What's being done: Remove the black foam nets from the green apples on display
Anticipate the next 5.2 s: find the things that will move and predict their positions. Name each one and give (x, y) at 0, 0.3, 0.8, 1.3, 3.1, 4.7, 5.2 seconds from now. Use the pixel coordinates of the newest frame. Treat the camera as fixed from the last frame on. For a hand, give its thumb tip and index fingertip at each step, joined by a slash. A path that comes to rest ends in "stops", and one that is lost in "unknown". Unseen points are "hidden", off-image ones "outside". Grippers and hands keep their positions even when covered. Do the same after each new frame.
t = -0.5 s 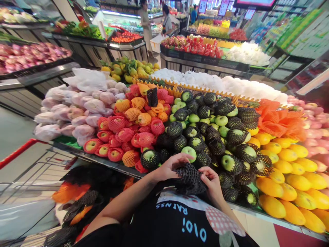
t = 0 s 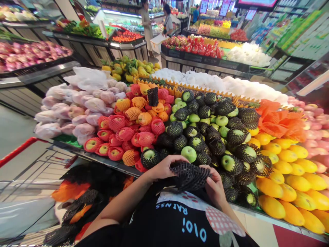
green apple in black foam net: (190, 178) (196, 182) (191, 180) (191, 161) (190, 172) (201, 161) (197, 171)
left hand: (184, 176)/(189, 166) (186, 186)/(188, 180) (175, 162)/(183, 167) (188, 156)/(185, 149) (184, 167)/(190, 162) (190, 171)/(190, 155) (187, 194)/(195, 156)
right hand: (207, 179)/(206, 177) (214, 177)/(213, 178) (200, 173)/(198, 172) (203, 156)/(199, 156) (201, 159)/(199, 155) (201, 173)/(196, 163) (195, 181)/(189, 168)

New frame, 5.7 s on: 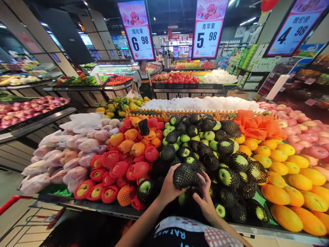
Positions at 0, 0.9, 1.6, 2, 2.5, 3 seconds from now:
green apple in black foam net: (185, 176) (181, 194) (183, 197) stops
left hand: (188, 187)/(181, 165) (178, 197)/(175, 181) (154, 202)/(141, 190) (152, 170)/(149, 157) (179, 143)/(173, 133) (181, 144)/(182, 138)
right hand: (195, 192)/(201, 172) (184, 204)/(178, 179) (183, 204)/(178, 181) (179, 201)/(178, 179) (179, 210)/(184, 181) (184, 208)/(193, 189)

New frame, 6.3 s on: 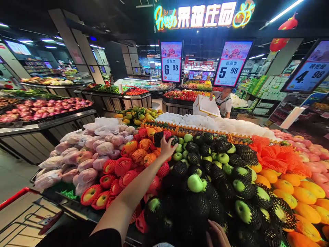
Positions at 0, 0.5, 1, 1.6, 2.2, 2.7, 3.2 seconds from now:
black foam net sleeve: (159, 139) (185, 171) (189, 217) (198, 217) (199, 215) (199, 184) (195, 182)
left hand: (178, 145)/(175, 140) (184, 178)/(186, 168) (191, 218)/(205, 205) (194, 223)/(188, 213) (196, 214)/(195, 216) (195, 176)/(194, 177) (189, 179)/(192, 180)

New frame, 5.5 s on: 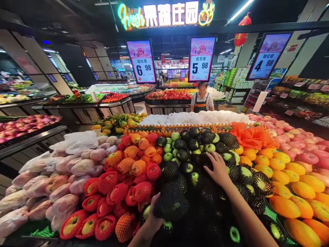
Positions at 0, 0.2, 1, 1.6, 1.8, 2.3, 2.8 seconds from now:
black foam net sleeve: hidden (181, 203) (204, 215) (211, 172) (207, 154) (207, 154) hidden
green apple: hidden (181, 205) (204, 215) (211, 173) (207, 154) (207, 154) hidden
right hand: (206, 167)/(205, 155) (200, 189)/(194, 186) (194, 222)/(201, 194) (203, 177)/(212, 164) (205, 174)/(209, 162) (204, 185)/(205, 170) outside/(195, 241)

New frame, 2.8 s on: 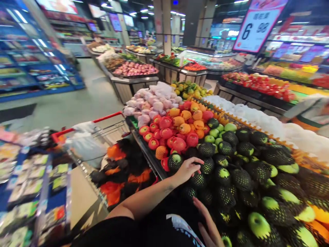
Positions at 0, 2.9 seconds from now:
left hand: (202, 166)/(204, 164) (166, 127)/(159, 116)
right hand: (198, 221)/(193, 204) (202, 205)/(197, 201)

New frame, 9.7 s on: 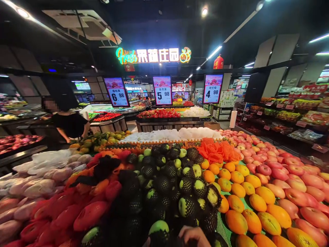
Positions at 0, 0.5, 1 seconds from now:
green apple in black foam net: (160, 233) outside outside
right hand: outside (177, 241)/(181, 241) (181, 237)/(183, 240)

